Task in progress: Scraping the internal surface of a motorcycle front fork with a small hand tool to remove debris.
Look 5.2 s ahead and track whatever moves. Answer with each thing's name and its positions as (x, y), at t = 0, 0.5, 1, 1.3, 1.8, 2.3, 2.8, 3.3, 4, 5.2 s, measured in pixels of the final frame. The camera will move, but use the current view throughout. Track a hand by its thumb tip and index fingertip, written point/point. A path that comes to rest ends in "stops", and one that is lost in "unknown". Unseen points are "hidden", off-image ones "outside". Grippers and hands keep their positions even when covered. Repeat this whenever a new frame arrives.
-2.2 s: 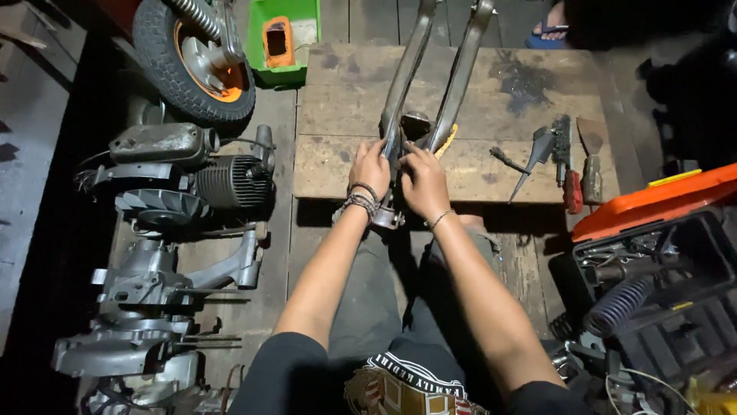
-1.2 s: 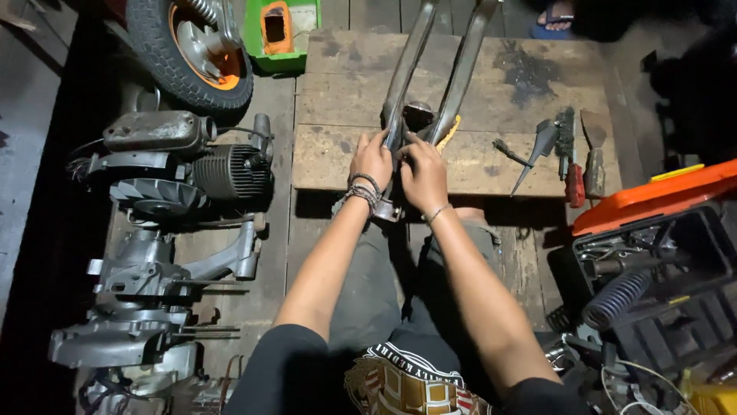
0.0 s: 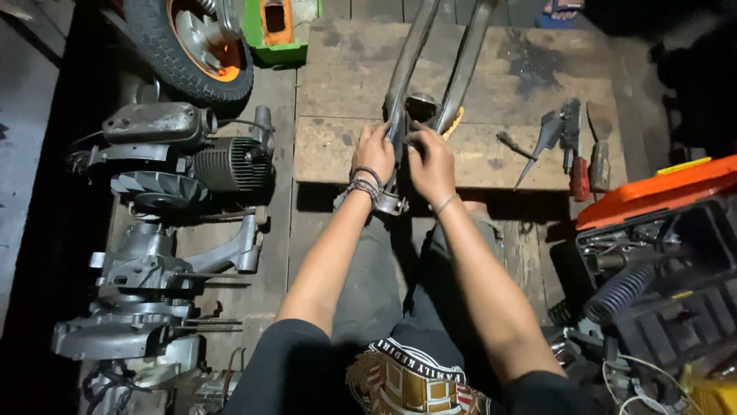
black-handled screwdriver: (410, 127) (475, 165) (444, 195) (445, 204) (456, 231) (461, 238) (446, 221) (431, 170) (454, 171) (463, 132)
left hand: (386, 139)/(389, 127) (390, 144)/(389, 126) (427, 190)/(405, 138) (428, 190)/(408, 139) (424, 191)/(414, 148) (425, 193)/(398, 142) (428, 182)/(395, 137) (393, 144)/(381, 132) (407, 156)/(395, 144) (397, 168)/(402, 143)
right hand: (412, 149)/(407, 141) (479, 178)/(488, 177) (455, 209)/(457, 196) (453, 219)/(453, 204) (461, 237)/(456, 242) (464, 246)/(461, 250) (438, 223)/(436, 222) (399, 177)/(433, 159) (435, 184)/(452, 158) (448, 151)/(461, 150)

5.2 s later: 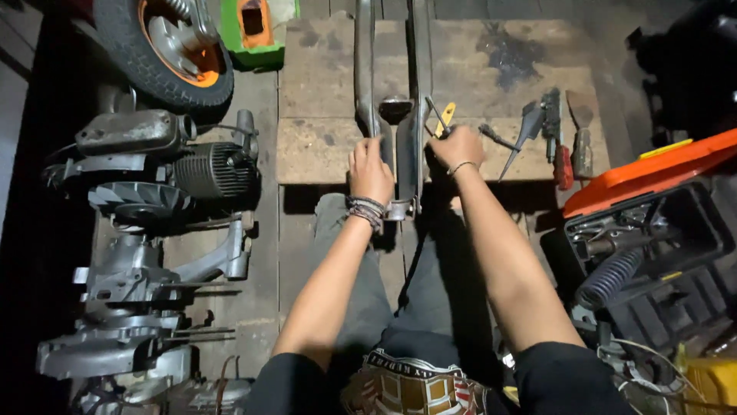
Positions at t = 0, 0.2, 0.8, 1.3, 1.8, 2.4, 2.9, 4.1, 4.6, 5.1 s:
black-handled screwdriver: (443, 124) (446, 130) (454, 94) (379, 110) (417, 107) (387, 130) (386, 116) (441, 99) (403, 105) (412, 133)
yellow-handled brush: (443, 122) (437, 124) (430, 108) (360, 117) (410, 108) (376, 142) (394, 137) (430, 121) (395, 114) (409, 145)
left hand: (379, 165)/(382, 139) (376, 163)/(378, 141) (370, 136)/(361, 118) (367, 144)/(372, 141) (374, 142)/(366, 118) stops
right hand: (430, 145)/(443, 143) (430, 144)/(446, 145) (429, 115)/(434, 105) (361, 127)/(371, 104) (406, 126)/(418, 115) (382, 152)/(384, 135) (386, 142)/(393, 128) (421, 113)/(433, 109) (393, 114)/(403, 112) (396, 142)/(409, 126)

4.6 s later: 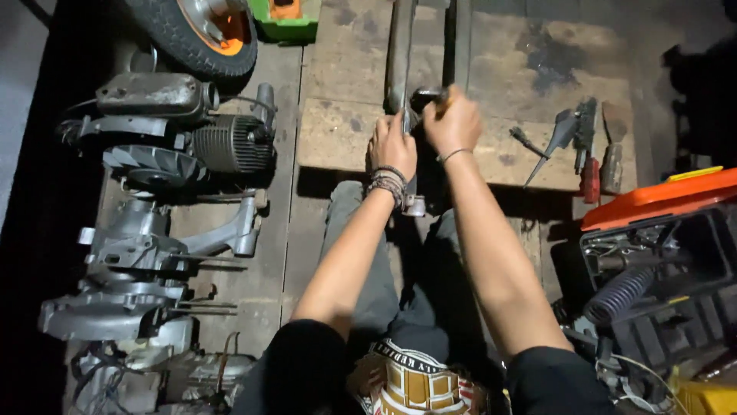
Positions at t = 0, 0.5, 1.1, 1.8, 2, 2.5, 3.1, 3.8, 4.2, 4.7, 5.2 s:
black-handled screwdriver: (444, 99) (453, 130) (442, 153) (444, 176) (450, 171) (451, 148) (460, 135) (468, 108) (435, 115) (416, 99) (439, 85)
yellow-handled brush: (439, 108) (453, 142) (459, 173) (449, 189) (460, 182) (461, 173) (463, 156) (470, 133) (438, 133) (426, 126) (438, 106)
left hand: (407, 136)/(402, 113) (407, 136)/(404, 113) (409, 178)/(404, 160) stops
right hand: (433, 106)/(444, 106) (436, 138)/(450, 122) (437, 177)/(445, 164) (427, 191)/(440, 172) (442, 180)/(452, 172) (447, 173)/(459, 163) (445, 156)/(458, 145) (451, 127)/(467, 118) (427, 138)/(443, 123) (415, 126)/(428, 108) (420, 104)/(441, 98)

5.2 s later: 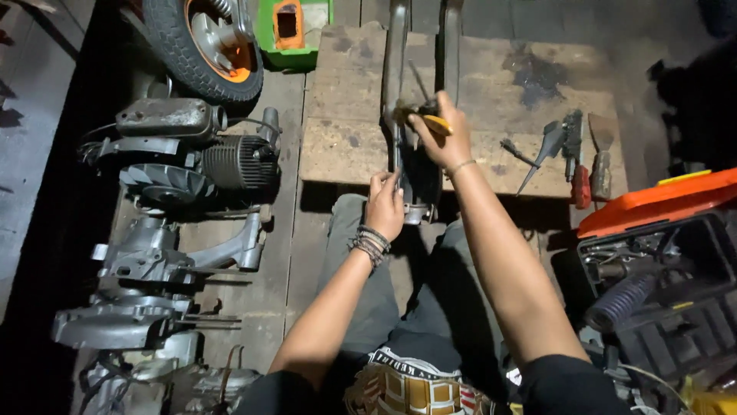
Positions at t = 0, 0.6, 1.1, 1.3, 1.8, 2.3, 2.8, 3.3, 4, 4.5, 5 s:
black-handled screwdriver: (426, 101) (469, 134) (433, 151) (431, 153) (436, 149) (434, 153) (431, 153) (470, 122) (476, 121) hidden hidden
yellow-handled brush: (426, 120) (462, 148) (432, 175) (430, 174) (433, 174) (433, 175) (431, 175) (458, 143) (455, 135) (443, 98) (482, 103)
left hand: (400, 191)/(400, 172) (400, 191)/(399, 175) (407, 167)/(409, 145) (405, 168)/(409, 148) (409, 166)/(407, 146) (408, 167)/(406, 147) (407, 168)/(407, 148) (407, 169)/(410, 152) (402, 166)/(399, 152) (406, 170)/(402, 154) (412, 154)/(407, 139)
right hand: (409, 119)/(428, 112) (454, 132)/(465, 136) (423, 162)/(439, 164) (421, 162)/(438, 168) (424, 160)/(439, 168) (422, 162)/(437, 170) (420, 163)/(436, 168) (444, 131)/(473, 116) (453, 121)/(490, 125) (430, 95)/(439, 94) (452, 127)/(474, 120)

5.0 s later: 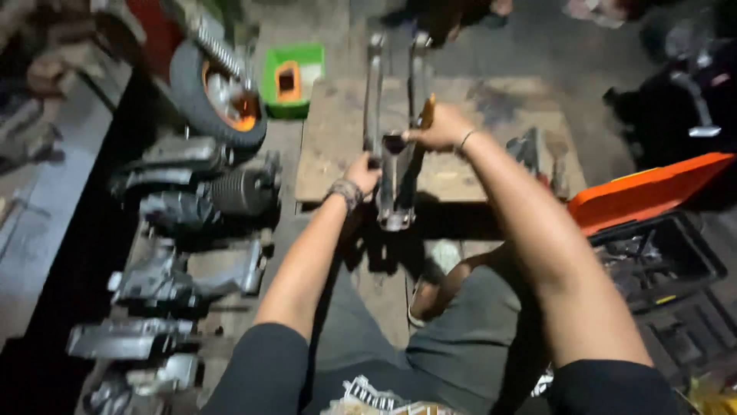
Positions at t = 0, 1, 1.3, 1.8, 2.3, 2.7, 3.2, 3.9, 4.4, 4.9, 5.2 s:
metal motorcycle front fork: (395, 142) (386, 141) (379, 136) (386, 135) (383, 129) (381, 130) (382, 128) (386, 134) stops
black-handled screwdriver: hidden (432, 75) (436, 68) (412, 79) (392, 88) (377, 94) (388, 106) (400, 91) (417, 69) (398, 117) (388, 143)
yellow-handled brush: (425, 118) (438, 92) (430, 85) (424, 89) (394, 95) (384, 102) (395, 110) (405, 100) (425, 81) (416, 112) (403, 152)
left hand: (384, 172)/(380, 161) (367, 155)/(363, 146) (360, 148)/(358, 140) (362, 127)/(361, 123) (347, 127)/(351, 131) (355, 130)/(352, 124) (372, 123)/(371, 118) (377, 135)/(374, 132) (366, 126)/(363, 124) (363, 127)/(362, 123) (350, 145)/(347, 147)
right hand: (403, 137)/(423, 133) (420, 103)/(431, 96) (417, 91)/(428, 84) (412, 89)/(429, 86) (383, 96)/(394, 95) (376, 110)/(381, 105) (398, 126)/(400, 112) (400, 109)/(406, 99) (414, 85)/(422, 87) (401, 124)/(407, 119) (405, 148)/(399, 139)

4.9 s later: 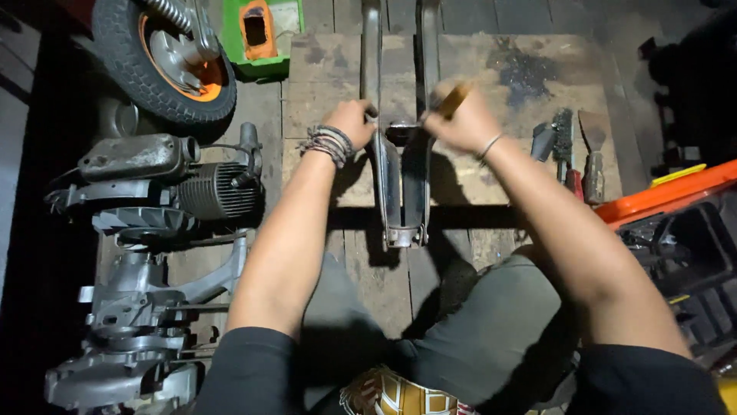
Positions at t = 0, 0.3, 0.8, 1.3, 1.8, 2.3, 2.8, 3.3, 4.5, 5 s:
black-handled screwdriver: (421, 109) (406, 142) (394, 135) (399, 138) (448, 93) (418, 121) (487, 137) (508, 138) (441, 132) (463, 105)
yellow-handled brush: (447, 107) (425, 155) (410, 148) (410, 151) (459, 113) (426, 136) (507, 135) (517, 149) stops
left hand: (375, 123)/(373, 113) (358, 146)/(354, 144) (357, 154)/(352, 147) (364, 158)/(360, 147) (375, 153)/(368, 139) (386, 141)/(379, 142) (391, 129)/(387, 117) (396, 140)/(388, 129) (393, 147)/(387, 123) (389, 148)/(383, 130)
right hand: (425, 123)/(434, 115) (427, 149)/(421, 136) (402, 156)/(407, 139) (403, 154)/(407, 142) (446, 116)/(453, 108) (414, 144)/(424, 132) (492, 143)/(504, 132) (497, 144)/(521, 148) (441, 149)/(440, 104) (446, 108)/(452, 103)

